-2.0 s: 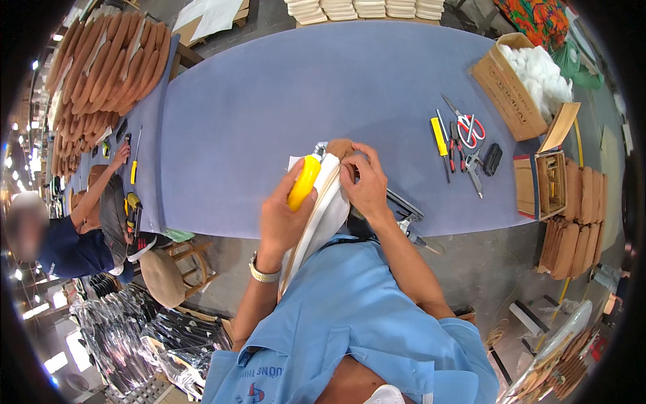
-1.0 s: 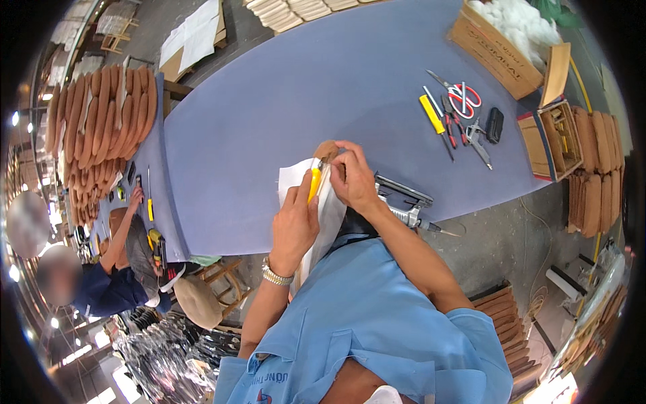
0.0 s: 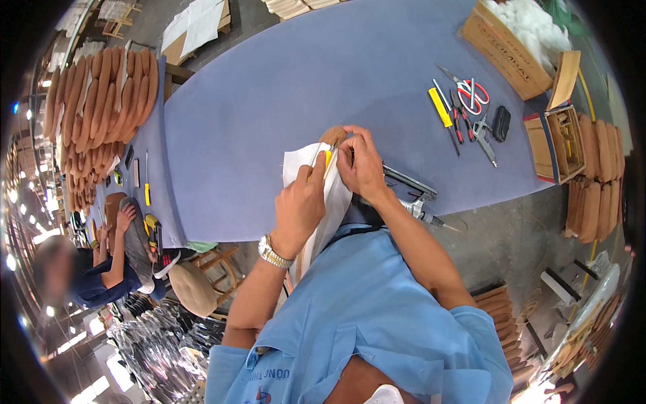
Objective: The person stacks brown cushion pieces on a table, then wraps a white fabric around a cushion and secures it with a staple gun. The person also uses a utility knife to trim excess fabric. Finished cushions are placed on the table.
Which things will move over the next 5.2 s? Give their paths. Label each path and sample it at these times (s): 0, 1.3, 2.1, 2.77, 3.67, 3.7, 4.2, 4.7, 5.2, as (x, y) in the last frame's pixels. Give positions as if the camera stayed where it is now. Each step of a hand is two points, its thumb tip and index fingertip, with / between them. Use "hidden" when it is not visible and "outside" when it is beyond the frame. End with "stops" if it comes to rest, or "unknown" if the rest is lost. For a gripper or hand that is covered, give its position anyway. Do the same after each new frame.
brown cushion with white fabric: (325, 200) (303, 203) (308, 200) (312, 206) (321, 204) (321, 204) (319, 204) (302, 202) (321, 205)
yellow utility knife: (327, 162) (312, 183) (288, 169) (307, 170) (320, 173) (321, 172) (316, 178) (358, 159) (352, 178)
left hand: (318, 184)/(321, 154) (330, 196)/(313, 172) (301, 175)/(288, 150) (316, 182)/(312, 156) (330, 187)/(327, 161) (330, 188)/(327, 161) (327, 187)/(321, 161) (357, 189)/(345, 149) (329, 164)/(323, 141)
right hand: (341, 152)/(346, 145) (347, 152)/(348, 144) (326, 138)/(328, 138) (339, 145)/(341, 144) (355, 155)/(356, 153) (355, 154)/(356, 151) (352, 156)/(353, 152) (356, 172)/(358, 167) (352, 169)/(338, 165)

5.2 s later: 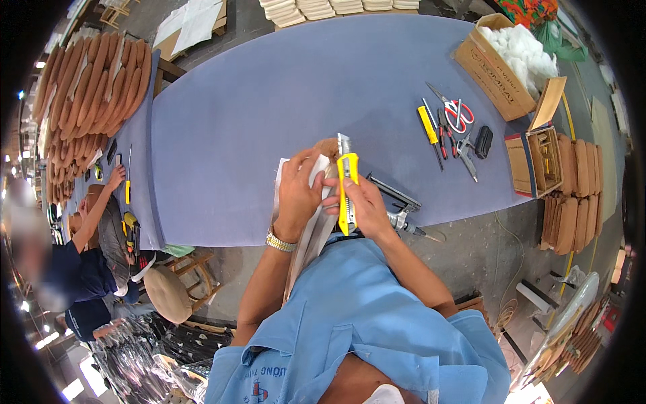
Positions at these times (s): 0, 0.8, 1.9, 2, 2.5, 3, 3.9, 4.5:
brown cushion with white fabric: (311, 212) (308, 213) (301, 194) (292, 192) (263, 201) (261, 154) (260, 160) (260, 160)
yellow utility knife: (347, 187) (340, 200) (394, 175) (408, 158) stops
silver pneumatic staple gun: (395, 207) (395, 207) (395, 207) (395, 207) (395, 207) (378, 207) (402, 174) (402, 174)
left hand: (321, 173)/(318, 150) (325, 160)/(322, 158) (337, 206)/(333, 206) (325, 203)/(322, 201) (265, 168)/(258, 164) (315, 110)/(311, 111) (337, 215)/(343, 217) (295, 299)/(300, 296)
right hand: (345, 178)/(330, 174) (334, 194)/(334, 207) (385, 169)/(392, 173) (412, 151)/(419, 148) (536, 128)/(533, 123) (399, 199)/(396, 183) (350, 226)/(342, 212) (314, 279)/(316, 277)

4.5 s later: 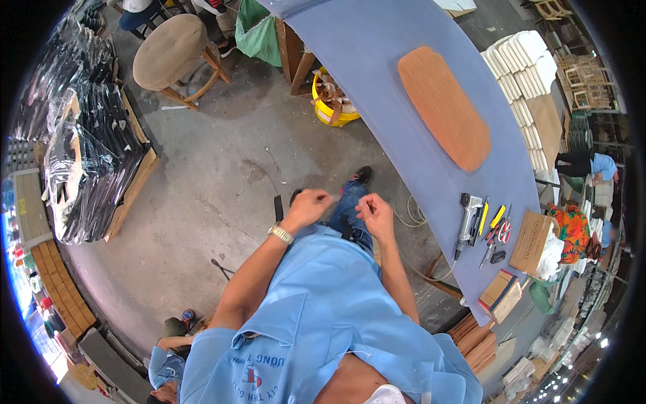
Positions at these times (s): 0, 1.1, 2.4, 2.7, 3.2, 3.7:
brown cushion with white fabric: (444, 108) (444, 108) (448, 114) (492, 133) (457, 141) (503, 121)
left hand: (329, 198)/(327, 200) (264, 203)/(264, 201) (394, 77)/(378, 77) (436, 90)/(433, 95) (453, 121)/(448, 126) (481, 99)/(477, 96)
right hand: (361, 202)/(361, 204) (359, 203)/(359, 201) (477, 148)/(472, 149) (509, 180)/(518, 168) (482, 162)/(472, 148) (510, 134)/(513, 114)

